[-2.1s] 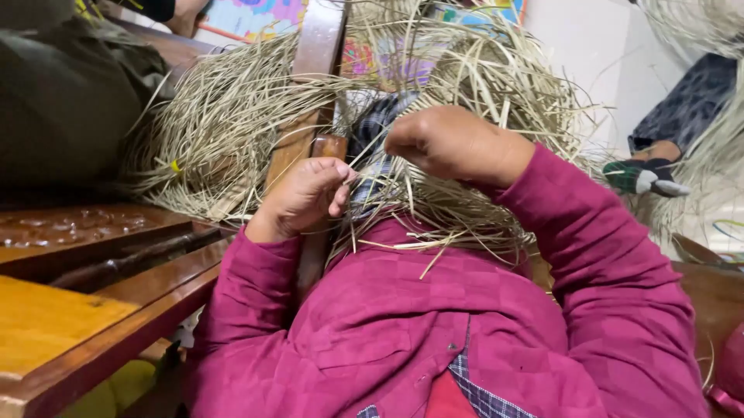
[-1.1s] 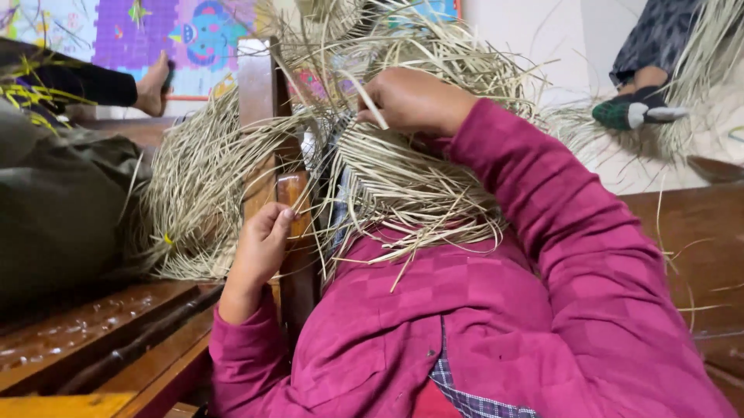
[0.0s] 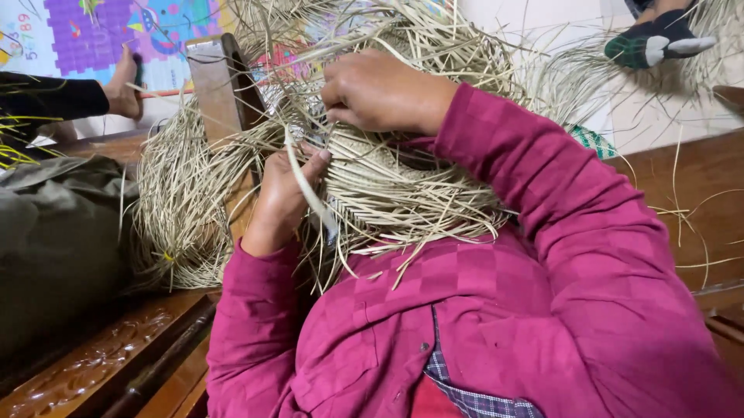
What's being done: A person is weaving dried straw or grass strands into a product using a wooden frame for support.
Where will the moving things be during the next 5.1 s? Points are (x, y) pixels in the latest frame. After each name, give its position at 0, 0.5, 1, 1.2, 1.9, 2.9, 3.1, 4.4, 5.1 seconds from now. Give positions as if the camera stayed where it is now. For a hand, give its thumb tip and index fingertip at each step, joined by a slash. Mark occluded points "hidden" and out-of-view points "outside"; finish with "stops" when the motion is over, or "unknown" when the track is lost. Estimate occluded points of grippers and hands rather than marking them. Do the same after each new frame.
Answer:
partly woven straw basket: (413, 139) (410, 116) (408, 84) (408, 69) (421, 61) (409, 57) (408, 56) (411, 68) (409, 66)
left hand: (329, 154)/(321, 163) (327, 150)/(320, 156) (337, 134)/(338, 132) (342, 125)/(343, 127) (340, 126)/(336, 125) (343, 125)/(339, 124) (343, 128)/(342, 127) (344, 122)/(340, 125) (342, 119)/(342, 123)
right hand: (328, 124)/(342, 116) (338, 116)/(347, 106) (345, 85)/(343, 77) (350, 97)/(357, 92) (371, 121)/(365, 86) (367, 103)/(367, 96) (377, 84)/(368, 83) (346, 86)/(342, 92) (338, 103)/(328, 96)

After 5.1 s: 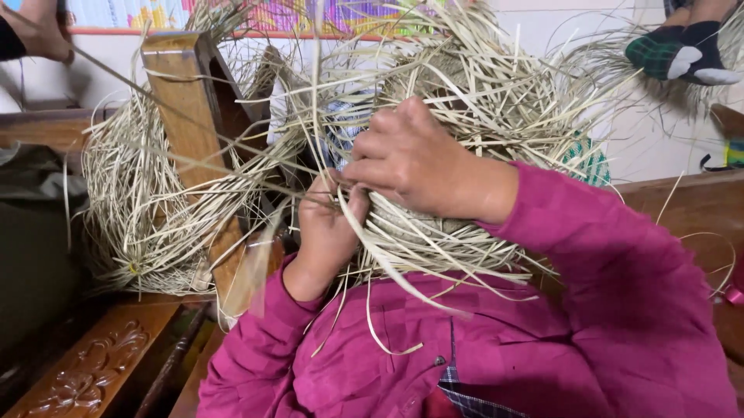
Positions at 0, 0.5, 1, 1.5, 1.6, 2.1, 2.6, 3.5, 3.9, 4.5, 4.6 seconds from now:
partly woven straw basket: (451, 157) (459, 154) (455, 155) (454, 156) (453, 156) (461, 159) (463, 162) (456, 160) (470, 160) (451, 161) (454, 159)
left hand: (357, 188)/(357, 193) (360, 185)/(360, 185) (359, 185)/(362, 186) (359, 177)/(365, 180) (359, 178)/(364, 178) (359, 183)/(357, 178) (356, 177)/(358, 179) (369, 173)/(365, 181) (375, 167)/(374, 175) (359, 198)/(360, 196) (359, 197)/(361, 196)
right hand: (358, 183)/(346, 172) (363, 189)/(355, 184) (381, 188)/(384, 190) (378, 191)/(387, 192) (376, 191)/(386, 193) (340, 178)/(355, 178) (375, 161)/(388, 170) (666, 171)/(640, 169) (727, 127)/(704, 93) (386, 192)/(391, 179) (392, 191)/(392, 177)

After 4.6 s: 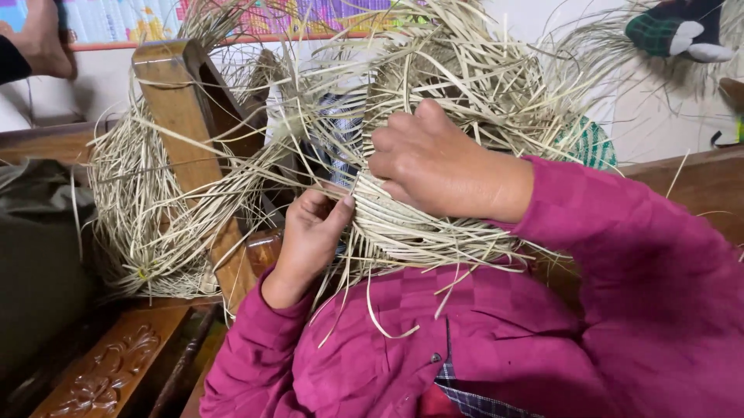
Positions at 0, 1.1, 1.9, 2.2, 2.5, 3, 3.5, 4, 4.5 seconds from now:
left hand: (353, 197)/(356, 195) (359, 197)/(357, 197) (358, 197)/(355, 186) (363, 186)/(361, 183) (361, 185)/(355, 187) (360, 182)/(358, 182) (361, 181)/(351, 185) (362, 172)/(358, 180) (356, 185)/(348, 179)
right hand: (386, 188)/(385, 175) (352, 181)/(349, 181) (328, 194)/(330, 187) (356, 184)/(361, 175) (349, 182)/(348, 174) (338, 182)/(348, 178) (354, 175)/(356, 166) (374, 185)/(379, 181) (330, 169)/(325, 154)

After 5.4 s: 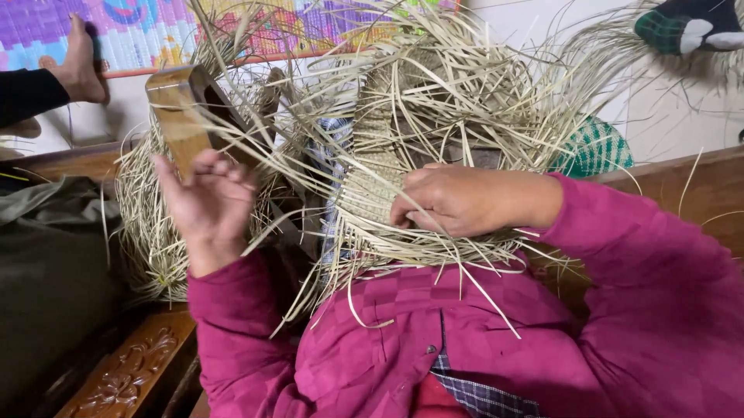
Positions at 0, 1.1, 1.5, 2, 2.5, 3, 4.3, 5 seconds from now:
left hand: (145, 157)/(200, 154) (307, 203)/(294, 179) (339, 199)/(341, 203) (341, 200)/(345, 209) (344, 202)/(347, 210) (344, 206)/(348, 207) (346, 201)/(347, 206) (349, 199)/(343, 210)
right hand: (403, 218)/(401, 225) (399, 233)/(402, 231) (365, 205)/(367, 201) (365, 195)/(354, 194) (359, 199)/(349, 196) (339, 211)/(343, 205) (332, 203)/(338, 195) (320, 210)/(332, 182)

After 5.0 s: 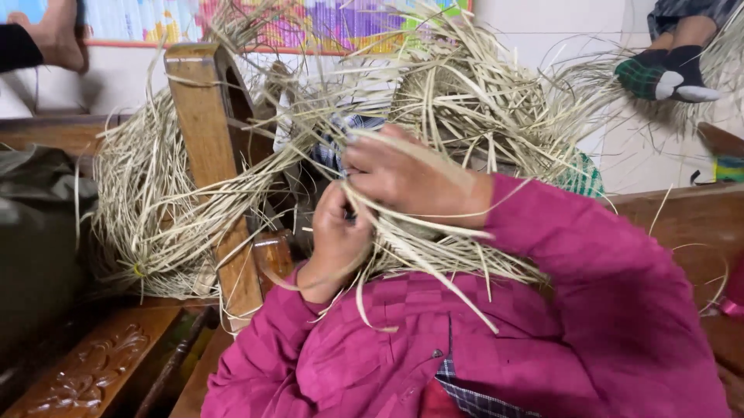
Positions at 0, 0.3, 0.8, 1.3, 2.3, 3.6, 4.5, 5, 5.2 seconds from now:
partly woven straw basket: (459, 160) (459, 161) (450, 162) (455, 163) (462, 166) (469, 164) (477, 166) (472, 169) (470, 168)
left hand: (368, 199)/(361, 210) (366, 190)/(360, 193) (361, 183)/(365, 187) (356, 182)/(363, 194) (361, 195)/(360, 197) (357, 171)/(358, 181) (444, 200)/(452, 168) (417, 183)/(420, 185) (414, 180)/(414, 185)
right hand: (346, 207)/(359, 180) (360, 193)/(366, 185) (390, 203)/(382, 197) (387, 202)/(371, 198) (360, 206)/(364, 192) (427, 207)/(433, 191) (439, 197)/(439, 191) (580, 160)/(565, 161) (575, 159)/(569, 164)

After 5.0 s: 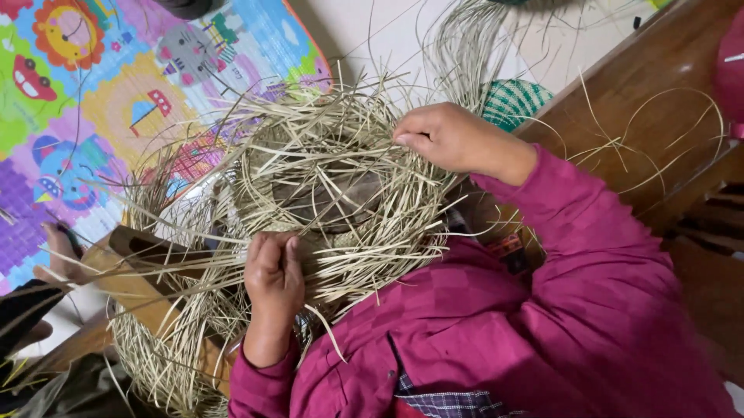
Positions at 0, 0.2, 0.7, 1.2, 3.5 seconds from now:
partly woven straw basket: (337, 197) (338, 196) (333, 192) (321, 215) (267, 244)
left hand: (292, 240)/(298, 238) (291, 237)/(296, 240) (292, 237)/(294, 245) (274, 264)/(268, 257) (185, 373)/(175, 388)
right hand: (402, 141)/(397, 147) (407, 138)/(408, 144) outside/(534, 5) (271, 266)/(257, 261) (332, 83)/(310, 67)

